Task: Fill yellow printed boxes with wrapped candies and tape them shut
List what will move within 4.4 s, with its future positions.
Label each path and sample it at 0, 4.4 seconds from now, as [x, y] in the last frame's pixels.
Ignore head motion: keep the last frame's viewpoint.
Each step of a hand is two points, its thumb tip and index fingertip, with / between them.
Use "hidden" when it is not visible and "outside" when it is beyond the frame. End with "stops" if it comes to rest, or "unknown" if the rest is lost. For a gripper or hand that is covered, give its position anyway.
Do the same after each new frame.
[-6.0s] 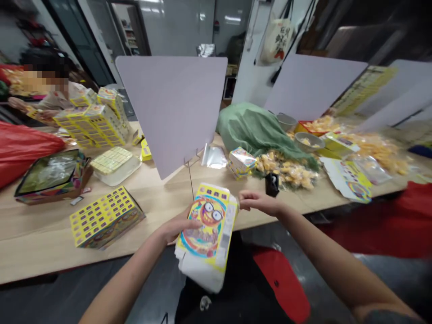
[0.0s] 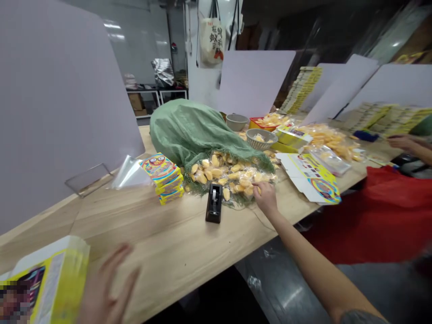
green woven sack: [192, 133] [198, 118]
left hand: [152, 265]/[154, 244] [181, 135]/[183, 131]

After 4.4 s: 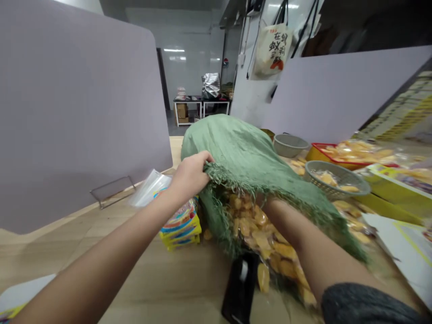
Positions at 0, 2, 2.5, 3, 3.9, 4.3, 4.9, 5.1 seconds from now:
green woven sack: [240, 157] [240, 159] [242, 157] [238, 164] [236, 168] [236, 168] [236, 168] [233, 162]
black tape dispenser: [240, 286] [240, 286] [240, 286] [240, 286] [236, 287] [243, 315] [239, 312] [239, 312]
heap of wrapped candies: hidden hidden hidden hidden [347, 321] [320, 286] stops
left hand: [208, 173]/[213, 167] [232, 177]/[235, 166] [230, 213]/[234, 206] [242, 224]/[251, 211] outside/[226, 303] [264, 323]/[262, 294] [271, 217]/[267, 208] [279, 216]/[269, 217]

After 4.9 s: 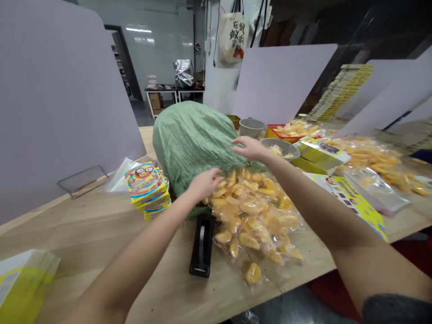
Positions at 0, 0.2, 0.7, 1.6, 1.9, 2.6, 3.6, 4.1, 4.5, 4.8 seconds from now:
green woven sack: [194, 142] [194, 140] [193, 131] [193, 139] stops
wrapped yellow candy: hidden hidden hidden hidden hidden [242, 209] [265, 229] [283, 208] [298, 147] hidden
wrapped yellow candy: hidden hidden hidden hidden hidden [223, 208] [223, 206] [231, 212] [226, 206] [227, 212]
wrapped yellow candy: hidden hidden hidden hidden hidden [217, 243] [226, 247] [220, 255] [217, 251] [213, 252]
left hand: [220, 176]/[220, 173] [228, 176]/[224, 181] [197, 168]/[201, 163] [184, 271]/[192, 264] [156, 301]/[162, 291] [216, 195]/[212, 196] [221, 196]/[215, 196] [229, 210]/[218, 203] [225, 206]/[214, 201] [227, 206]/[216, 197]
right hand: [234, 149]/[232, 143] [240, 163]/[239, 157] [253, 132]/[250, 132] [235, 179]/[224, 178] [229, 175]/[227, 171] [238, 200]/[236, 202] [267, 212]/[258, 212] [305, 193]/[276, 187] [317, 135]/[291, 138] [236, 210]/[231, 207]

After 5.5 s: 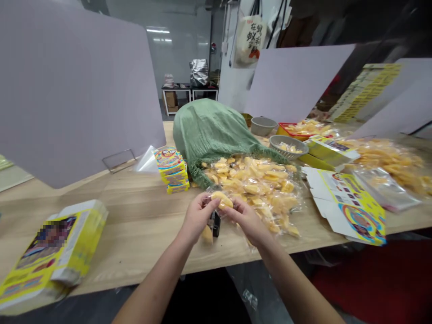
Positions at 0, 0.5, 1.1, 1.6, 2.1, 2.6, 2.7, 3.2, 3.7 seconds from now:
wrapped yellow candy: [221, 200] [202, 223] [200, 219] [202, 218] [202, 220] [225, 216] [229, 213] hidden hidden
wrapped yellow candy: [207, 235] hidden hidden [192, 236] [194, 220] [183, 205] [194, 197] [201, 201] [197, 193]
left hand: [220, 199]/[218, 200] [193, 210]/[195, 223] [194, 210]/[192, 226] [198, 208]/[195, 217] [157, 198]/[182, 196] [186, 203]/[191, 206] [202, 192]/[200, 193] [211, 195]/[213, 194] [207, 189]/[203, 190]
right hand: [226, 206]/[225, 202] [188, 234]/[197, 225] [192, 226]/[197, 231] [196, 223]/[201, 228] [197, 225]/[192, 223] [220, 217]/[220, 221] [224, 213]/[226, 218] [228, 209]/[220, 203] [257, 180]/[253, 179]

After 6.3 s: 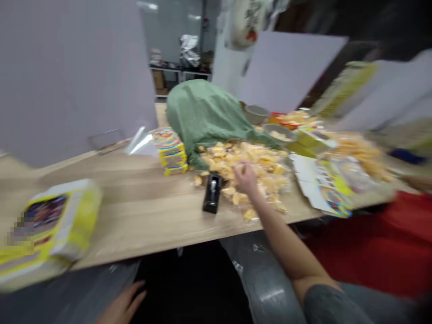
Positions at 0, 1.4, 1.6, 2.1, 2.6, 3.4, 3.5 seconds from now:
yellow printed box: hidden [163, 239] [158, 248] [174, 238] [168, 263] [172, 274] [171, 273]
left hand: [148, 295]/[152, 288] [159, 243]/[161, 240] [158, 271]/[174, 239] [169, 230]/[142, 214] [160, 235]/[159, 223] [169, 240]/[158, 226] [170, 242]/[158, 225]
right hand: [234, 168]/[238, 165] [179, 218]/[185, 203] [163, 242]/[172, 227] [184, 217]/[190, 200] [187, 234]/[186, 235] [179, 230]/[171, 224] [179, 226]/[172, 222]

